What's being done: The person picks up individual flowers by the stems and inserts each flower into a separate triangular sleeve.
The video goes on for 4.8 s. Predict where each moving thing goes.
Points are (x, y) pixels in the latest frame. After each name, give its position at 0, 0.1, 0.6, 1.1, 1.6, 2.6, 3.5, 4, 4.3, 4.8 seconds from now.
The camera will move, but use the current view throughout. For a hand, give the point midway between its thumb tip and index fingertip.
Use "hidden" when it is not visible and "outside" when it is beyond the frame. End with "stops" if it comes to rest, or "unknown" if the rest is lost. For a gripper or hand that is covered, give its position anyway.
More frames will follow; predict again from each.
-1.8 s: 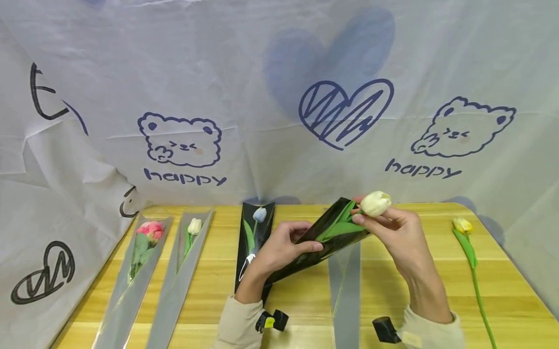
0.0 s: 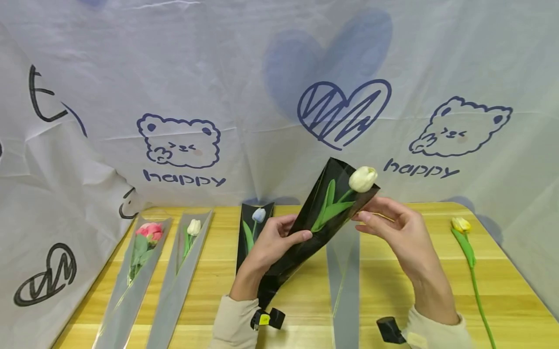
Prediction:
white tulip: (331, 208) (331, 207) (331, 203) (315, 200) (311, 202) (333, 201) (304, 241) (317, 233) stops
black triangular sleeve: (301, 240) (302, 243) (322, 246) (308, 244) (303, 238) (332, 238) (299, 269) (309, 276) stops
left hand: (306, 230) (305, 230) (308, 221) (304, 214) (296, 206) (318, 227) (291, 254) (309, 237) (333, 234) (335, 240)
right hand: (356, 207) (348, 210) (350, 203) (337, 208) (335, 207) (345, 202) (422, 205) (467, 216) (483, 245) (463, 267)

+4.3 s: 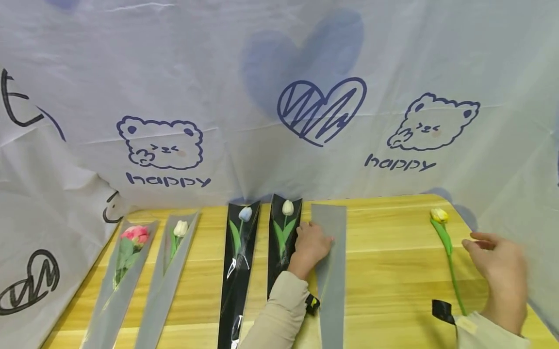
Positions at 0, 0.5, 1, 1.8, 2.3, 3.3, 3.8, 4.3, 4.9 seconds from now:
grey translucent triangular sleeve: (332, 277) (323, 270) (315, 263) (313, 264) (314, 263) (309, 267) (307, 264) (305, 260) (300, 250)
yellow tulip: (450, 257) (450, 257) (451, 259) (438, 217) (430, 202) (437, 176) (372, 189) (355, 202) (361, 198)
left hand: (319, 229) (321, 236) (318, 229) (315, 219) (311, 216) (321, 229) (321, 225) (323, 223) (320, 232)
right hand: (458, 233) (441, 255) (441, 259) (423, 226) (416, 211) (411, 185) (361, 198) (345, 212) (350, 210)

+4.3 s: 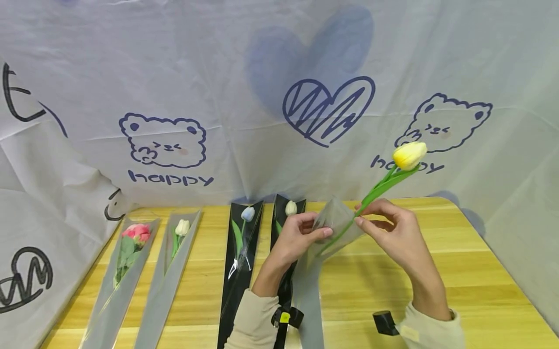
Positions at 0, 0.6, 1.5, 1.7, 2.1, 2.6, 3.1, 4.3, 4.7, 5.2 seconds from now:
grey translucent triangular sleeve: (309, 265) (305, 255) (314, 249) (316, 250) (313, 249) (314, 249) (318, 252) (325, 256) (323, 255) (315, 250)
yellow tulip: (363, 207) (371, 204) (370, 214) (370, 214) (370, 214) (368, 215) (358, 223) (356, 232) (351, 232) (339, 214)
left hand: (327, 225) (324, 235) (330, 238) (331, 239) (327, 232) (326, 233) (331, 240) (335, 246) (330, 242) (325, 222)
right hand: (351, 215) (356, 213) (353, 221) (353, 224) (367, 216) (392, 196) (379, 203) (380, 217) (387, 217) (362, 211)

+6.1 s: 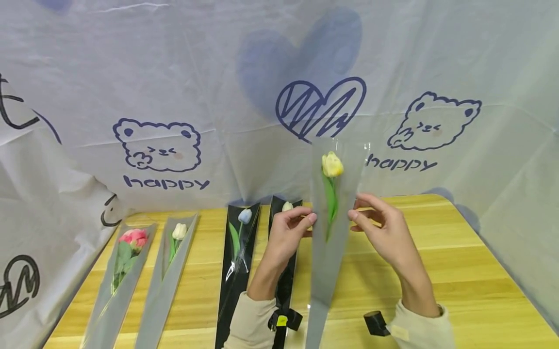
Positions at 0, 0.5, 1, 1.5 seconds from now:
grey translucent triangular sleeve: (328, 245) (337, 242) (338, 254) (346, 277)
yellow tulip: (331, 218) (332, 221) (337, 224) (344, 256)
left hand: (313, 214) (316, 215) (328, 231) (334, 255)
right hand: (344, 204) (343, 207) (356, 205) (395, 205)

